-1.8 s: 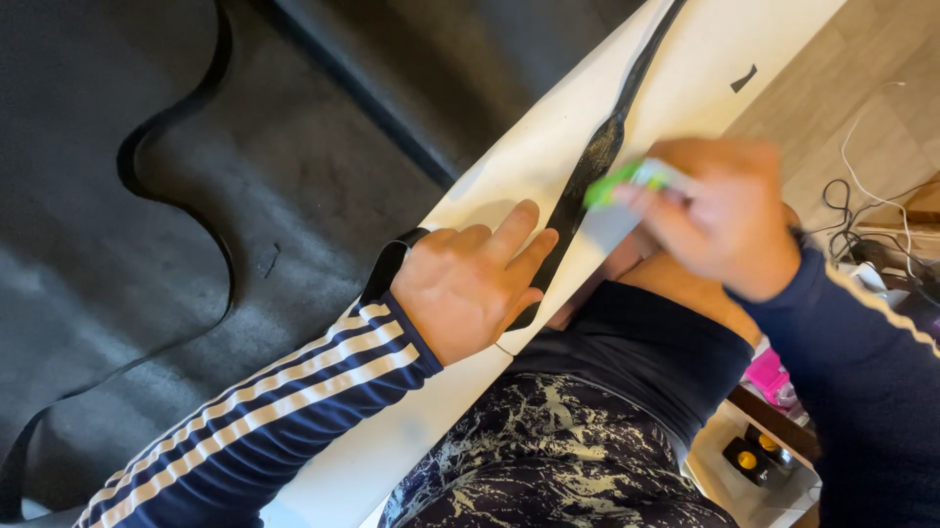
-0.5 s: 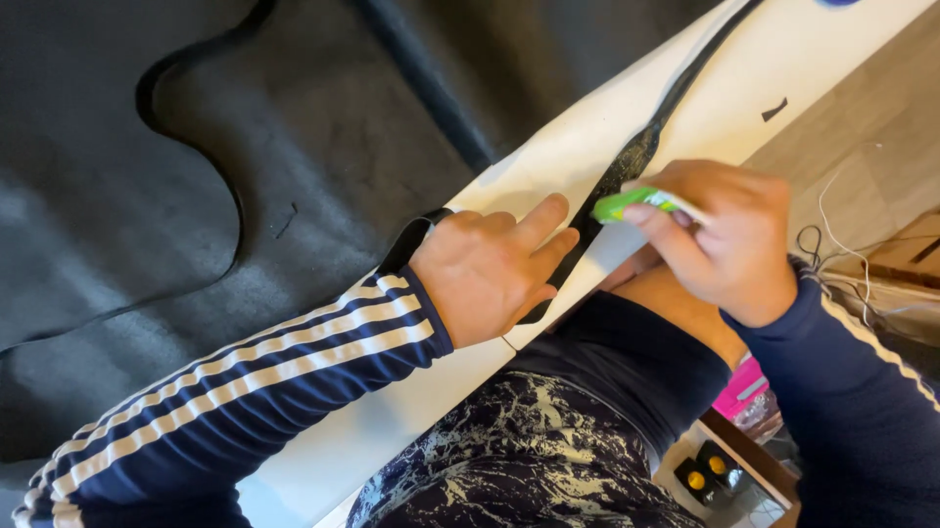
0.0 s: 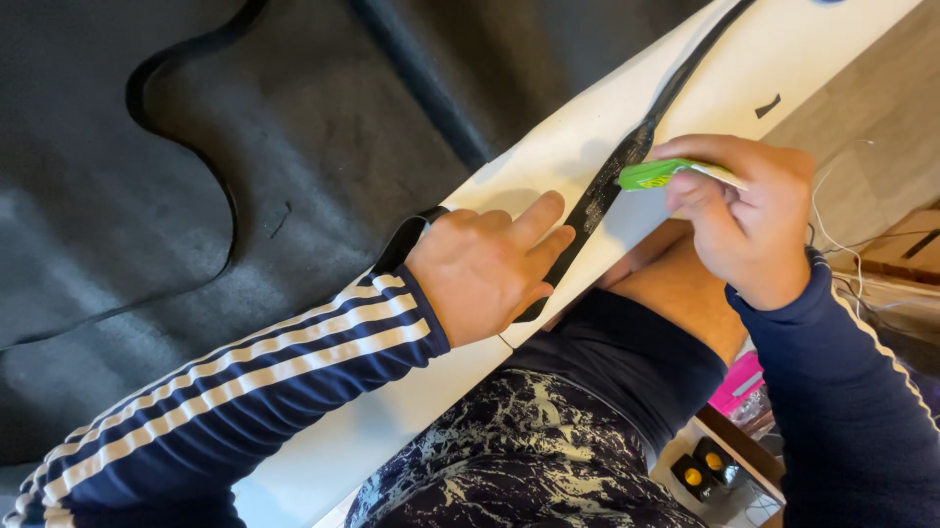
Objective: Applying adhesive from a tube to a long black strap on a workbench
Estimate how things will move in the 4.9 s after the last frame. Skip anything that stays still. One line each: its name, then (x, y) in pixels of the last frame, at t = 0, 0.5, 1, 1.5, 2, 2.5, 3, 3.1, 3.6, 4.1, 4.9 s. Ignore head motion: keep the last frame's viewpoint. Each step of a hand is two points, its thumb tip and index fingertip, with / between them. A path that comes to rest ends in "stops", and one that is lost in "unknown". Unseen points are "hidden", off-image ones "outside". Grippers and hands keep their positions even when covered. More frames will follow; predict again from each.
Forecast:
right hand: (682, 175)/(658, 155) (823, 101)/(775, 119) (773, 99)/(726, 148) (714, 113)/(705, 120) (761, 118)/(721, 106) (738, 99)/(723, 99) (703, 129)/(693, 131) (702, 132)/(695, 133) (682, 152)/(676, 167) (663, 160)/(657, 175) (681, 164)/(666, 165)

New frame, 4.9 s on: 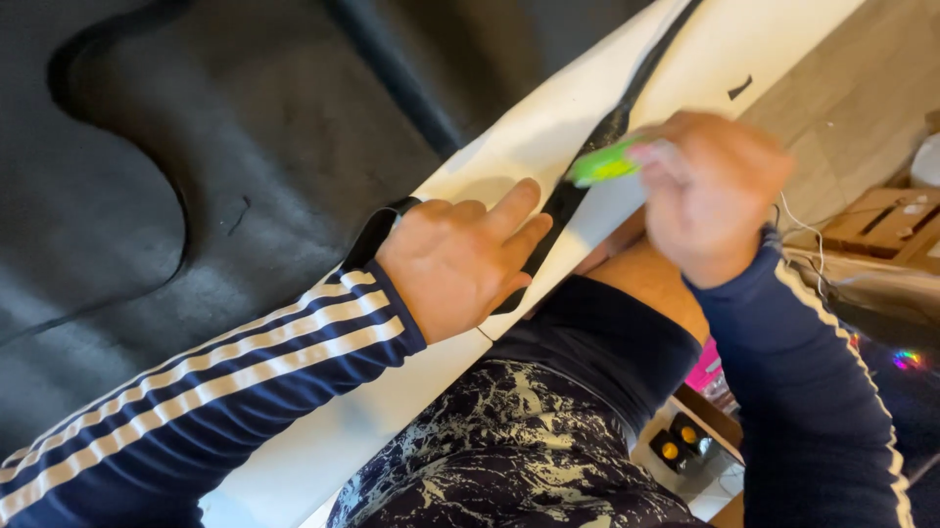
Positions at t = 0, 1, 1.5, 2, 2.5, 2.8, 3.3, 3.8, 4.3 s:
long black strap: (555, 213) (566, 233) (559, 241) (510, 238) (523, 215) (548, 173) (573, 155) stops
left hand: (523, 282)/(541, 220) (433, 296)/(421, 297) (323, 373)/(316, 356) (280, 348)/(243, 312) (447, 279)/(481, 241) (481, 244)/(505, 223) (515, 231)/(537, 207) (507, 231)/(534, 209) (507, 238)/(535, 213)
right hand: (658, 146)/(643, 147) (651, 178)/(673, 168) (684, 187)/(710, 188) (616, 157)/(643, 140) (697, 140)/(703, 128) (675, 143)/(676, 131) (660, 127)/(648, 117) (668, 147)/(654, 138) (699, 114)/(680, 112)

